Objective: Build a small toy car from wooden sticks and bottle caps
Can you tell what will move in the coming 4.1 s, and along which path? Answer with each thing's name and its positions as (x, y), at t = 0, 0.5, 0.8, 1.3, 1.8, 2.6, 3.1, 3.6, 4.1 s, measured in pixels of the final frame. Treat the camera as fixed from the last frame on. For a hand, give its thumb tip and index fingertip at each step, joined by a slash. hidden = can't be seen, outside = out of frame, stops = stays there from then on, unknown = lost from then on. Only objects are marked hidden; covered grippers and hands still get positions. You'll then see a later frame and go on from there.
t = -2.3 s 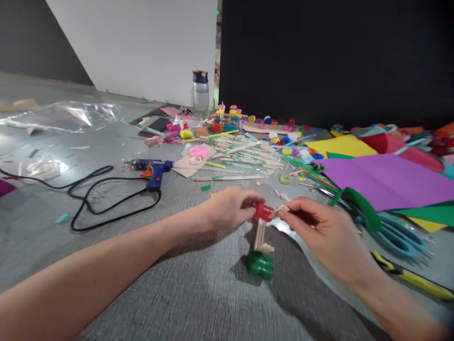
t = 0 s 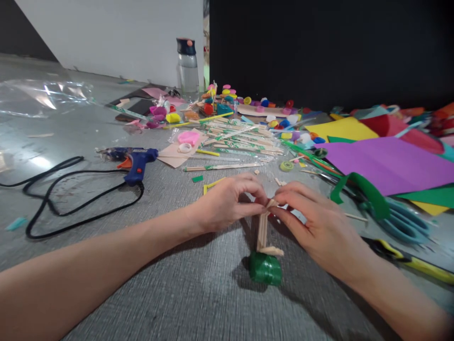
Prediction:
toy car of wooden sticks with red and green bottle caps: (263, 241) (264, 240) (264, 240) (263, 239) (263, 238) (273, 243) (252, 234) (255, 217) (255, 212)
short wooden stick panel: (272, 204) (271, 204) (273, 203) (272, 204) (272, 204) (278, 210) (271, 221) (275, 213) (276, 209)
left hand: (266, 210)/(267, 212) (265, 210)/(266, 211) (273, 212)/(269, 210) (268, 207)/(267, 211) (268, 209)/(267, 210) (282, 239)/(262, 216) (227, 250)/(231, 232) (233, 223)/(242, 192) (231, 218)/(239, 197)
right hand: (272, 207)/(273, 212) (271, 211)/(271, 205) (277, 207)/(275, 211) (276, 206)/(273, 212) (274, 207)/(272, 208) (279, 212)/(260, 195) (275, 229)/(278, 223) (278, 230)/(285, 217) (280, 225)/(281, 211)

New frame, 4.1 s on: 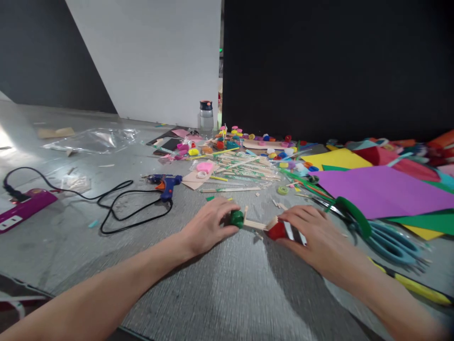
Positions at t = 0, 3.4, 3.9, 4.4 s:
left hand: (237, 229)/(243, 212) (178, 262)/(178, 263) (244, 221)/(241, 224) (202, 222)/(198, 233)
right hand: (277, 238)/(277, 226) (247, 308)/(257, 324) (257, 275)/(254, 283) (258, 278)/(258, 290)

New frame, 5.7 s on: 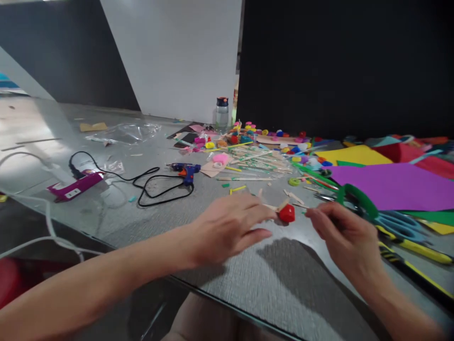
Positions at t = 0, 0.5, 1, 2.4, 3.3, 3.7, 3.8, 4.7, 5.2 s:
left hand: (271, 231)/(273, 219) (264, 224)/(268, 226) (189, 188)/(189, 195) (255, 217)/(257, 206) (251, 214)/(253, 200) (238, 231)/(235, 230) (235, 233)/(234, 235) (239, 232)/(235, 242) unknown
right hand: (306, 211)/(306, 220) (290, 222)/(286, 228) (292, 222)/(288, 225) (291, 219)/(287, 210) (291, 219)/(288, 207) (316, 206)/(314, 212) (315, 207)/(314, 212) (311, 210)/(310, 214) (317, 208)/(315, 214)

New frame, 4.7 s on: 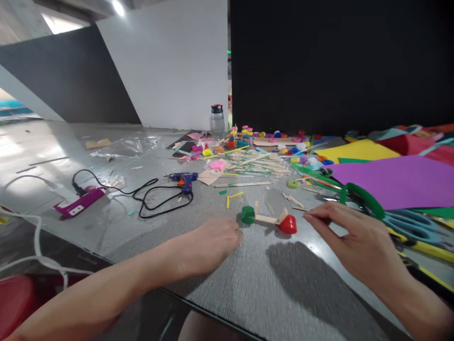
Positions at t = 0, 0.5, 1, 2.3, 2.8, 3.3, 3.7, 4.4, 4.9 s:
wooden stick offcuts: (294, 201) (294, 201) (294, 201) (305, 184) hidden hidden hidden hidden hidden
right hand: (308, 216)/(308, 221) (313, 215)/(313, 221) (316, 199)/(318, 203) (298, 192)/(309, 196) unknown

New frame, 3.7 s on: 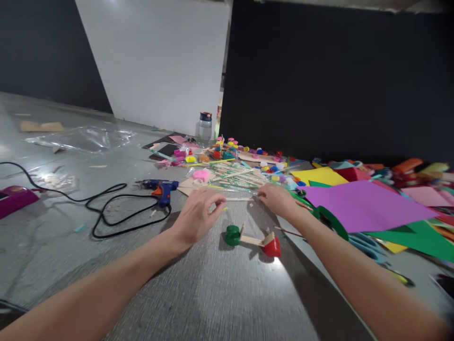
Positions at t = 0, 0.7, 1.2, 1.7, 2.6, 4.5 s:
left hand: (223, 204)/(225, 205) (232, 245)/(236, 236) (238, 221)/(237, 207) (227, 204)/(228, 201) (271, 276)/(271, 281) (240, 221)/(246, 228)
right hand: (255, 196)/(257, 193) (276, 252)/(273, 247) (288, 223)/(283, 225) (277, 197)/(279, 194) (289, 264)/(287, 282) (363, 300)/(358, 305)

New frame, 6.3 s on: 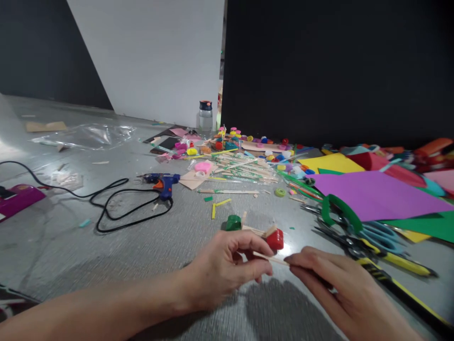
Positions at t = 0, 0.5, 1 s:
long wooden stick: (277, 260) (279, 261) (300, 245)
left hand: (274, 265)/(273, 263) (265, 266)/(267, 284) (281, 274)/(270, 285)
right hand: (298, 269)/(286, 271) (302, 261)/(290, 262) (357, 244)/(357, 238)

